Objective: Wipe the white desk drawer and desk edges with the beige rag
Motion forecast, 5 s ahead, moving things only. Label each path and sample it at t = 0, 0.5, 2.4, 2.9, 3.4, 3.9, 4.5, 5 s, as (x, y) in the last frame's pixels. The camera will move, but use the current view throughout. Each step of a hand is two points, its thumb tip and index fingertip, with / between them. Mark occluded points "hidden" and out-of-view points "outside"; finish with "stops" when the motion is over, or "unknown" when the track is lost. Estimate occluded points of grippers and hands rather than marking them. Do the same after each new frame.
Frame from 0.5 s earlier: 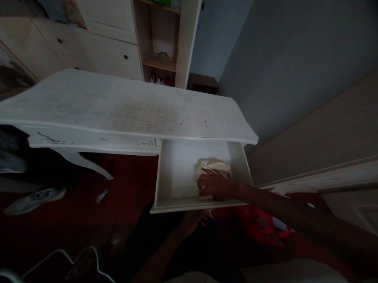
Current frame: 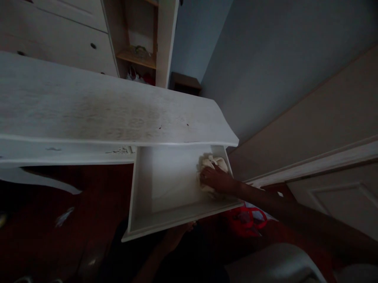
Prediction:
beige rag: (211, 169) (195, 155) (153, 171) (159, 210) (213, 199) (219, 176) (202, 162) (180, 159)
white desk drawer: (180, 186) (179, 188) (190, 184) (182, 186) (174, 188) (175, 186) (178, 188) (187, 186)
right hand: (208, 181)/(201, 181) (193, 155)/(192, 146) (143, 164)/(141, 148) (142, 254)/(121, 249) (224, 231)/(208, 215) (225, 182)/(215, 178) (201, 153)/(198, 147) (152, 158)/(147, 149)

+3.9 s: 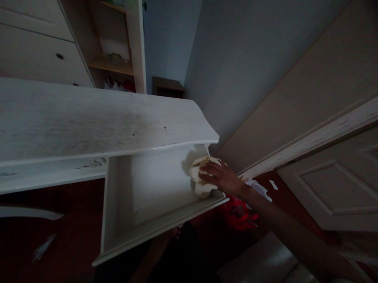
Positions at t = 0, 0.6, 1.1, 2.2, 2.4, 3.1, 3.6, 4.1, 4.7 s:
beige rag: (203, 175) (187, 164) (162, 163) (188, 187) (191, 184) (175, 159) (177, 170) (172, 165) (140, 173)
white desk drawer: (161, 193) (166, 193) (172, 190) (170, 190) (171, 191) (170, 189) (170, 189) (168, 192) (176, 190)
left hand: (175, 227)/(179, 228) (181, 220)/(180, 229) (177, 226)/(187, 227) (179, 211)/(184, 213) (182, 209)/(186, 216) (180, 224)/(180, 231) (176, 227)/(182, 231) (178, 229)/(185, 233) (177, 229)/(180, 230)
right hand: (208, 180)/(199, 177) (184, 155)/(181, 148) (131, 167)/(124, 158) (187, 206)/(182, 204) (192, 193)/(188, 190) (173, 154)/(178, 148) (180, 171)/(189, 156) (173, 160)/(179, 153) (127, 169)/(130, 156)

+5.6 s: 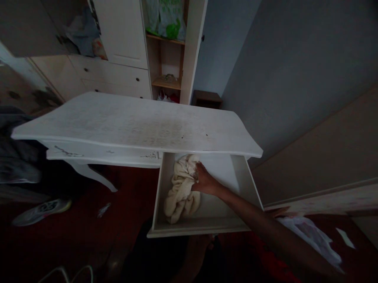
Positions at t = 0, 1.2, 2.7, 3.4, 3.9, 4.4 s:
beige rag: (183, 189) (172, 209) (221, 192) (212, 170) (182, 180) (185, 182)
white desk drawer: (207, 193) (208, 193) (196, 195) (198, 196) (200, 196) (203, 195)
right hand: (190, 189)/(193, 163) (171, 210)/(167, 196) (225, 187)/(216, 183) (218, 160)/(210, 153) (187, 173)/(174, 169) (199, 187)/(203, 164)

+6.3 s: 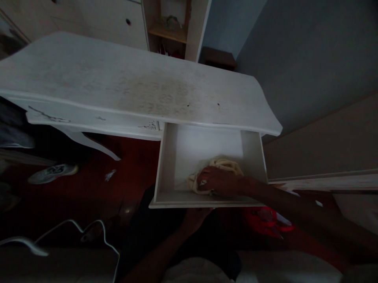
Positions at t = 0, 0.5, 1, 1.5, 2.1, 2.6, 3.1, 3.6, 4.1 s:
beige rag: (215, 173) (234, 172) (230, 170) (227, 146) (202, 138) (184, 143) (183, 176) (162, 162) (205, 196)
white desk drawer: (211, 167) (204, 166) (202, 166) (203, 167) (205, 168) (209, 168) (211, 166) (212, 166) hidden
right hand: (208, 188)/(200, 192) (237, 179)/(222, 175) (237, 175)/(223, 170) (234, 150)/(221, 141) (202, 139)/(197, 125) (175, 151)/(169, 140) (175, 182)/(170, 170) (162, 173)/(149, 150) (216, 212)/(195, 197)

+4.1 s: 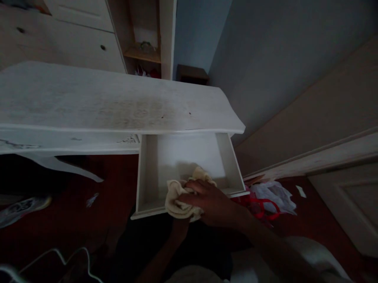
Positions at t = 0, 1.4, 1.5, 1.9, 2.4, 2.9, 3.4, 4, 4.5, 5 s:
beige rag: (186, 197) (210, 132) (223, 108) (199, 109) (199, 106) (201, 107) (201, 106) (201, 106) (200, 107) (206, 111)
white desk drawer: hidden (185, 176) (185, 176) (187, 175) (191, 172) (194, 165) (190, 147) (188, 139) stops
right hand: (198, 210)/(176, 200) (220, 140)/(213, 130) (229, 118)/(228, 98) (204, 116)/(198, 101) (202, 117)/(204, 96) (202, 119)/(204, 98) (202, 119)/(205, 98) (203, 117)/(206, 98) (203, 118)/(207, 100) (210, 117)/(213, 109)

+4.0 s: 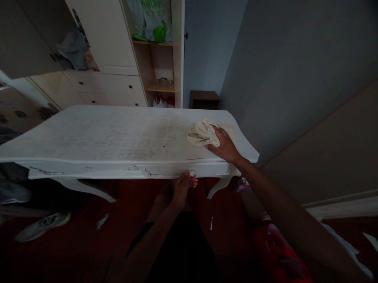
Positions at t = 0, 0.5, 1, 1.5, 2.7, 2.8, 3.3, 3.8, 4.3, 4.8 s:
beige rag: (204, 134) (204, 134) (209, 139) (162, 178) (204, 176) (204, 176) (185, 179) (200, 186) (225, 177) (186, 186)
left hand: (189, 171)/(195, 176) (189, 164)/(194, 172) (129, 137)/(135, 138) (127, 139)/(131, 136) (127, 138)/(131, 135) (127, 138)/(131, 136) (127, 139)/(130, 135) (128, 138)/(131, 135) (129, 140)/(133, 136) (129, 140)/(134, 137)
right hand: (207, 145)/(210, 125) (207, 145)/(210, 127) (214, 146)/(216, 137) (165, 191)/(157, 177) (203, 184)/(205, 173) (202, 182)/(204, 171) (184, 188)/(176, 176) (207, 189)/(203, 180) (231, 182)/(233, 169) (194, 192)/(192, 175)

